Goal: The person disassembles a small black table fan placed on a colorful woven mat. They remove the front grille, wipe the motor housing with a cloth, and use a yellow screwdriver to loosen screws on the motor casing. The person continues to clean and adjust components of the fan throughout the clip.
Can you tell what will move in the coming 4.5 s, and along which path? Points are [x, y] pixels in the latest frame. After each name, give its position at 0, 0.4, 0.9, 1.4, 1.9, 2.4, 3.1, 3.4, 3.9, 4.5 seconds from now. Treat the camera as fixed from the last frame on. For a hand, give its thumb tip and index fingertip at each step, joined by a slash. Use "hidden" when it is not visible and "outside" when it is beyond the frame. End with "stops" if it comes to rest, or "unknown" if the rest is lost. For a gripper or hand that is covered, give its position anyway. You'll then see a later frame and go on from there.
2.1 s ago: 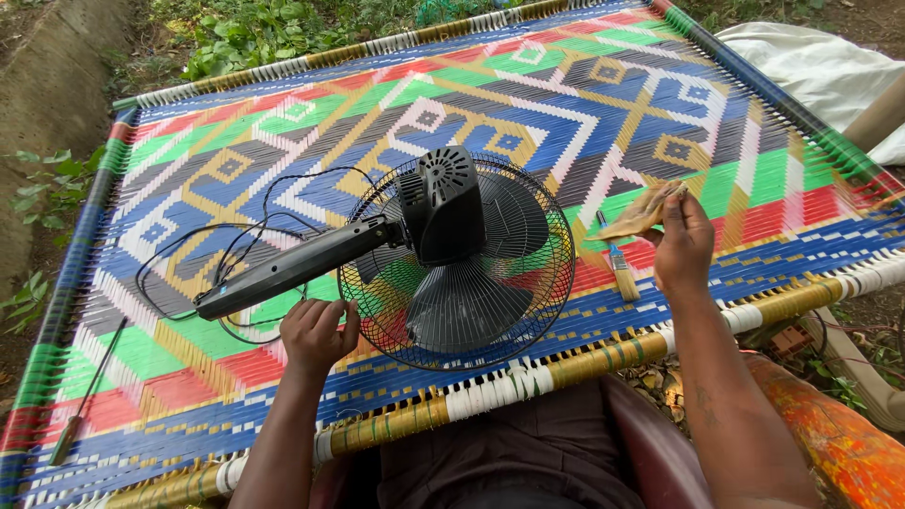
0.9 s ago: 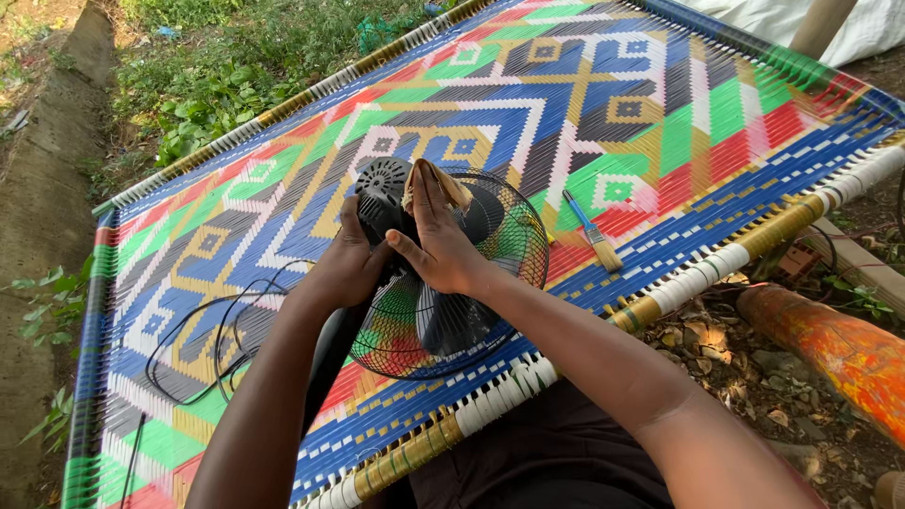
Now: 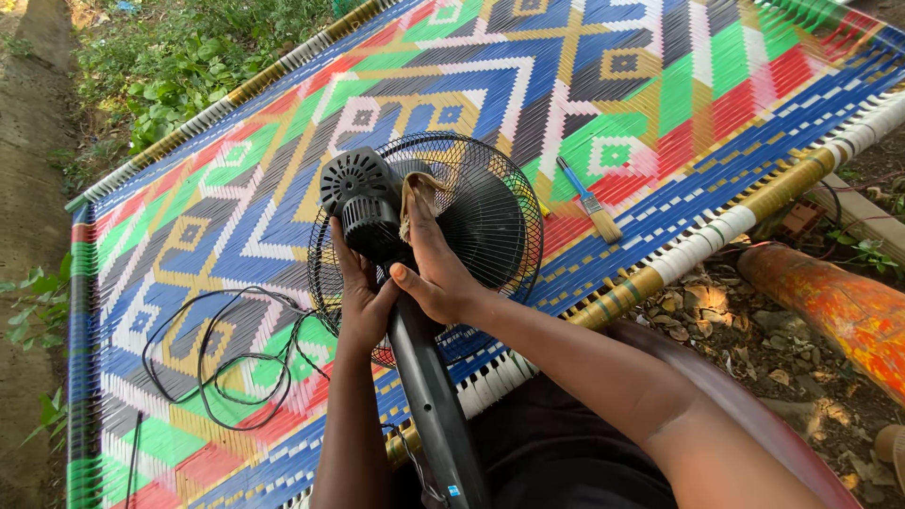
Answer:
black table fan: [379, 229] [375, 229] [395, 237] [390, 237] [388, 239] [393, 245] [395, 236] [386, 234] stops
tan cleaning cloth: [419, 195] [398, 185] [407, 220] [397, 189] [394, 222] [315, 191] [399, 174] [335, 195] [326, 216] [329, 249]
left hand: [399, 273]/[332, 214] [393, 278]/[325, 226] [397, 287]/[329, 239] [389, 289]/[322, 239] [391, 289]/[323, 241] [388, 285]/[328, 236] [391, 285]/[327, 236] [389, 284]/[326, 237] [388, 278]/[313, 249] [384, 276]/[280, 266]
right hand: [398, 266]/[414, 192] [397, 201]/[400, 170] [413, 250]/[416, 197] [389, 192]/[367, 165] [388, 300]/[402, 212] [331, 253]/[315, 172] [398, 166]/[370, 173] [350, 276]/[341, 201] [336, 276]/[317, 224] [354, 288]/[340, 264]

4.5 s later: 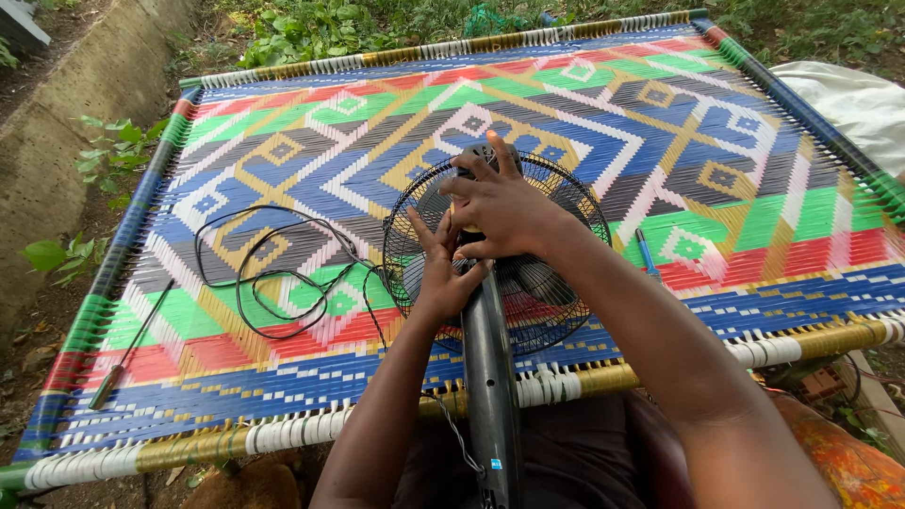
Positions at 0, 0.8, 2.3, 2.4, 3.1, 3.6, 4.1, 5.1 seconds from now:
tan cleaning cloth: [460, 215] [457, 209] [518, 193] [526, 199] [533, 246] [560, 260] [509, 217] [487, 240]
left hand: [487, 260]/[407, 211] [498, 269]/[413, 205] [495, 267]/[460, 210] stops
right hand: [463, 256]/[461, 232] [478, 235]/[472, 230] [509, 256]/[528, 212] [510, 261]/[530, 218] [523, 292]/[528, 258] [598, 231]/[589, 244] [513, 243]/[513, 230] [505, 286]/[487, 236]

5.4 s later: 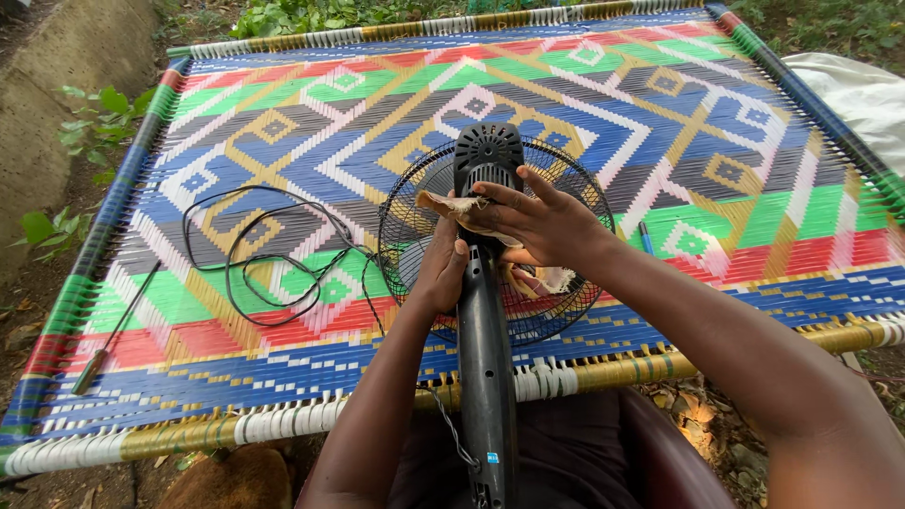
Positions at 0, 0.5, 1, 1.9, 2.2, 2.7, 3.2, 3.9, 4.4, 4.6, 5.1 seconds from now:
tan cleaning cloth: [478, 222] [484, 222] [510, 267] [469, 242] [486, 242] [505, 245] [508, 248] [514, 253] [586, 286] [551, 268] [541, 309]
left hand: [461, 241]/[456, 194] [461, 241]/[466, 202] [461, 244]/[451, 196] [463, 239]/[457, 216] [468, 243]/[469, 237] [466, 252]/[471, 246] stops
right hand: [507, 266]/[464, 218] [508, 272]/[488, 220] [513, 272]/[527, 261] [485, 272]/[466, 249] [510, 257]/[491, 237] [519, 254]/[515, 242] [533, 254]/[540, 256] [548, 265]/[547, 272] [624, 235]/[625, 224] [581, 211]/[588, 204] [519, 245]/[523, 237]

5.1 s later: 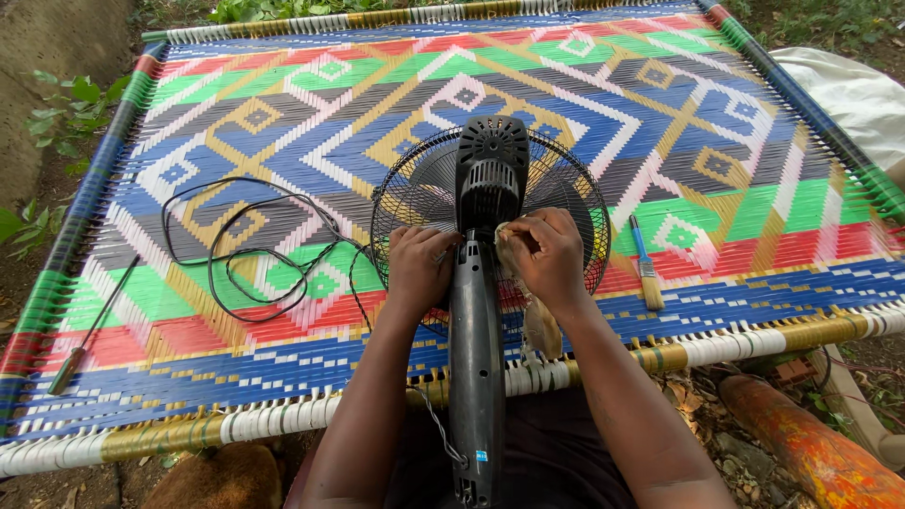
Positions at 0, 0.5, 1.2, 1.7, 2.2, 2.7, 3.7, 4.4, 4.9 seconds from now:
black table fan: [489, 204] [489, 204] [489, 204] [489, 204] [489, 204] [489, 204] [515, 209] [503, 200] [492, 195]
tan cleaning cloth: [532, 300] [521, 271] [509, 190] [514, 170] [522, 220] [528, 248] [496, 283] [463, 261] [578, 250]
left hand: [452, 245]/[457, 237] [452, 250]/[460, 238] [450, 248]/[460, 237] [447, 250]/[457, 238] [447, 252]/[458, 240] [449, 252]/[456, 240] [435, 239]/[426, 192] [397, 236]/[406, 192] [407, 171]/[396, 139]
right hand: [509, 237]/[514, 228] [510, 201]/[521, 201] [464, 121]/[477, 118] [508, 102]/[499, 109] [522, 146]/[527, 141] [514, 169]/[511, 160] [507, 257]/[558, 217] [529, 245]/[533, 240] [648, 215]/[628, 208]

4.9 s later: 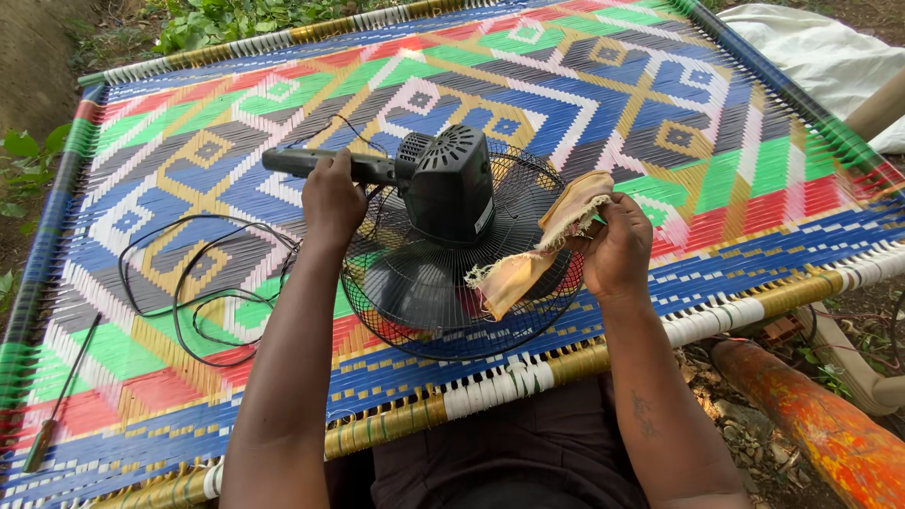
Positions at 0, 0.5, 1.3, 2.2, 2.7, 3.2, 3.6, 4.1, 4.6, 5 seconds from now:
tan cleaning cloth: [544, 243] [476, 262] [434, 228] [474, 239] [477, 255] [471, 268] [477, 264] [482, 252] [476, 263] [471, 269]
left hand: [362, 184]/[346, 153] [399, 168]/[392, 153] [401, 196]/[412, 187] [404, 207]/[411, 187] [407, 211]/[414, 189] [410, 209]/[418, 194] [420, 214]/[424, 193] [411, 206]/[419, 189] stops
right hand: [609, 199]/[589, 194] [494, 221]/[502, 210] [435, 223]/[432, 215] [495, 196]/[493, 189] [487, 234]/[497, 213] [479, 219]/[489, 213] [493, 219]/[502, 213] [492, 227]/[508, 216] [480, 232]/[495, 209] [478, 218]/[493, 221]

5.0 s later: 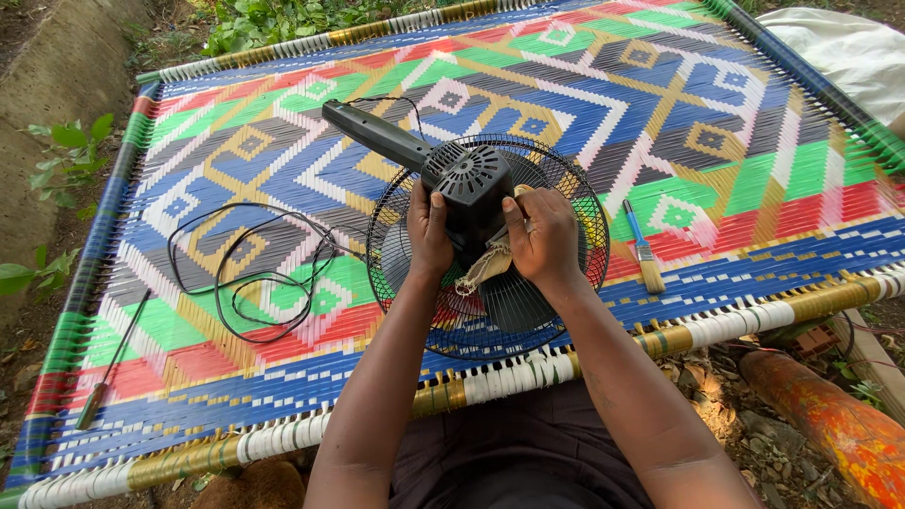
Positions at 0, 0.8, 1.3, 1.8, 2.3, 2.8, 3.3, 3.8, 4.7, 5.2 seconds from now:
tan cleaning cloth: [493, 256] [490, 257] [490, 256] [489, 259] [503, 236] stops
yellow screwdriver: hidden hidden hidden hidden [599, 216] [629, 216] [544, 220] [535, 215] [527, 207] [522, 209]
right hand: [503, 203]/[517, 207] [498, 204]/[513, 198] [502, 197]/[516, 199] [498, 201]/[512, 200] [623, 238]/[630, 225] [629, 221]/[640, 223] [556, 233]/[553, 213] [541, 228]/[540, 207] [540, 219]/[536, 204] [536, 221]/[530, 204]

